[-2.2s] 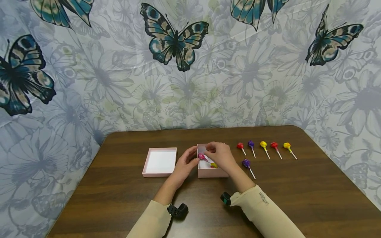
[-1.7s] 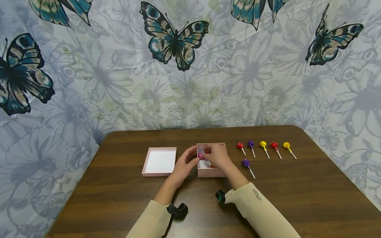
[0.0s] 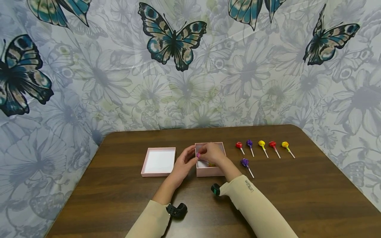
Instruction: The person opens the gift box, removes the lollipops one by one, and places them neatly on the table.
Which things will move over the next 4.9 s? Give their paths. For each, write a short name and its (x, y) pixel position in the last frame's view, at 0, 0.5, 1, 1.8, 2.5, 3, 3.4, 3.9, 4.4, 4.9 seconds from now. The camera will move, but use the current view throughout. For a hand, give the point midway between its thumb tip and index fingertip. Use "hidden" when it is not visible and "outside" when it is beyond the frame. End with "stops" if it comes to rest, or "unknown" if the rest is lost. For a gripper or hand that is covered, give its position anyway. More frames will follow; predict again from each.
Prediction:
pink lollipop: (199, 155) (200, 152) (199, 146) (211, 136) (233, 134) (245, 137) (252, 143) (256, 148) (257, 154) (257, 157)
right hand: (198, 157) (198, 153) (198, 145) (212, 135) (233, 134) (246, 136) (254, 142) (258, 148) (259, 153) (260, 156)

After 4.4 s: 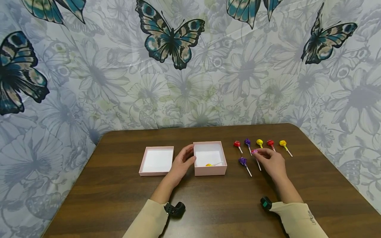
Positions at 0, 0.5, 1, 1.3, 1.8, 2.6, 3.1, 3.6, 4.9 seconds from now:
right hand: (256, 152) (258, 155) (256, 158) (256, 158) (255, 159) (258, 155) (260, 146) (246, 143) (221, 162)

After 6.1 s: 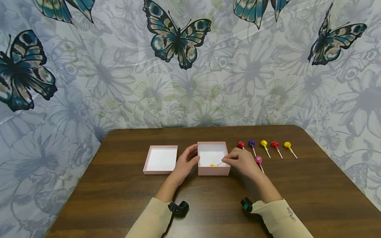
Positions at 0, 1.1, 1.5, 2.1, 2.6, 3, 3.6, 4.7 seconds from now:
yellow lollipop: (214, 165) (217, 158) (223, 153) (238, 149) (252, 147) (265, 149) (272, 154) (274, 161)
right hand: (224, 162) (229, 153) (236, 149) (253, 147) (269, 147) (282, 150) (290, 156) (291, 172)

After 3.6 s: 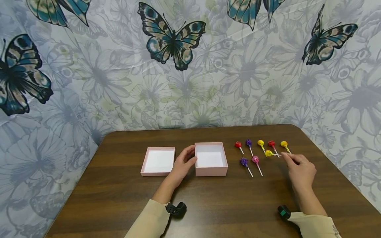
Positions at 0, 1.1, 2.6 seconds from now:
yellow lollipop: (269, 153) (271, 160) (272, 162)
right hand: (286, 155) (287, 171) (281, 175)

